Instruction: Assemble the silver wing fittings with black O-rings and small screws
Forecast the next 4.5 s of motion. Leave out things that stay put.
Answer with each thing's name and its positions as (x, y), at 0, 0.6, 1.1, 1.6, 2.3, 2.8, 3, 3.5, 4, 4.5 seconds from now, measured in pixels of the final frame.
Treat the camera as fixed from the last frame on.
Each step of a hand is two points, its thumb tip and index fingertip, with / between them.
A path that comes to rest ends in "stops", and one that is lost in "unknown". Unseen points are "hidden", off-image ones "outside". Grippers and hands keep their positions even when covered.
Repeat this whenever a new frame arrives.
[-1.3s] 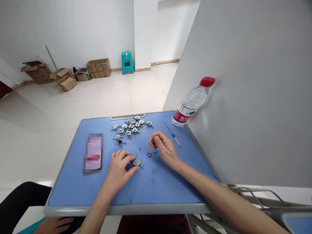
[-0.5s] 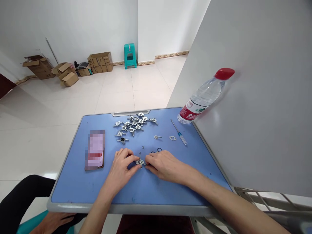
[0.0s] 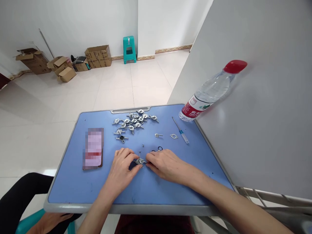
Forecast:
small screw: (140, 152) (140, 152) (140, 152) (140, 152) (140, 152) (140, 152) (140, 152) (142, 154) (144, 156) (141, 160)
right hand: (149, 162)/(152, 164) (148, 162)/(150, 165) (148, 163)/(151, 167) (148, 164)/(151, 167) (149, 164)/(151, 167) (148, 164)/(151, 167) (149, 165)/(150, 167) (146, 152)/(142, 154) (146, 156)/(143, 159) (146, 159)/(141, 162)

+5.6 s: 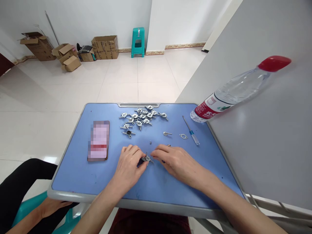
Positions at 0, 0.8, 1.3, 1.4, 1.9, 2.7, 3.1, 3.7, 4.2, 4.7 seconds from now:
small thin screwdriver: hidden hidden (170, 159) (162, 157) (155, 157) stops
right hand: (160, 155)/(153, 160) (161, 161)/(153, 159) (163, 143)/(160, 148) (163, 144)/(160, 148) (157, 151)/(154, 155) (155, 155)/(149, 154) (156, 156)/(148, 153) (157, 154)/(148, 144) (156, 158)/(143, 151) (159, 156)/(146, 149)

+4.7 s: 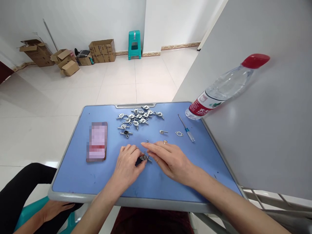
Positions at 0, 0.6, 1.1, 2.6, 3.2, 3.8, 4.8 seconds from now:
right hand: (153, 153)/(141, 147) (152, 153)/(141, 146) (151, 155)/(142, 149) (149, 155)/(149, 156) (147, 154)/(148, 153) (150, 153)/(145, 146) (155, 156)/(157, 163)

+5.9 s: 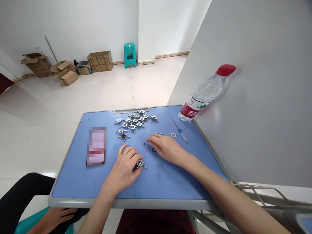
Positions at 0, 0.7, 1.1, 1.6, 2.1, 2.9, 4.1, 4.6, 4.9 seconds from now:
left hand: (139, 163)/(144, 162) (138, 163)/(140, 164) (137, 163)/(140, 163) (137, 162)/(140, 164) stops
right hand: (151, 142)/(147, 143) (151, 143)/(147, 142) (149, 142)/(145, 143) (149, 142)/(145, 145) (149, 143)/(146, 145) (153, 144)/(151, 144) (143, 160)/(140, 164) stops

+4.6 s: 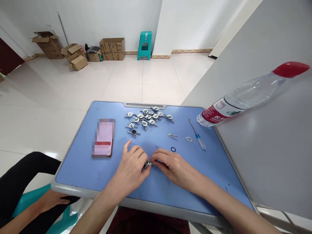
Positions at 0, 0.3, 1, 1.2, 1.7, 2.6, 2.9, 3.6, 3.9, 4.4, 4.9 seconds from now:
right hand: (154, 160)/(150, 164) (155, 160)/(151, 164) (157, 163)/(148, 161) (156, 162)/(146, 157) (157, 159)/(151, 159) (159, 164)/(159, 167) (158, 163)/(159, 169) (158, 158)/(155, 162) (156, 160)/(153, 165) (165, 161)/(158, 171) (139, 204)/(133, 204)

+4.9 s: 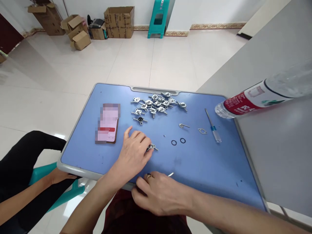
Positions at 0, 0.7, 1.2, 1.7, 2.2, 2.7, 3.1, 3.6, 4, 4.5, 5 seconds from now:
silver wing fitting: (151, 147) (151, 147) (160, 150) (160, 151) (160, 150) (159, 151) (160, 151) (158, 151) (156, 151) (158, 151) (160, 150)
small thin screwdriver: (170, 175) hidden hidden hidden hidden (215, 160) (211, 159) (206, 158) (202, 158) (195, 154) (185, 150)
left hand: (150, 147)/(150, 149) (150, 146)/(151, 148) (158, 150)/(160, 151) (158, 149)/(160, 151) (158, 149)/(160, 152) (158, 150)/(160, 152) (158, 150)/(159, 152) (157, 150)/(158, 153) (155, 149)/(157, 153) (157, 151)/(158, 153) (157, 151)/(159, 152)
right hand: (141, 190)/(135, 190) (177, 145)/(175, 151) (182, 147)/(179, 149) (176, 150)/(174, 149) (176, 150)/(172, 150) (183, 153)/(173, 153) (174, 147)/(169, 148) (170, 151)/(161, 152) (172, 158)/(158, 152) (188, 149)/(175, 139) (184, 138)/(169, 128)

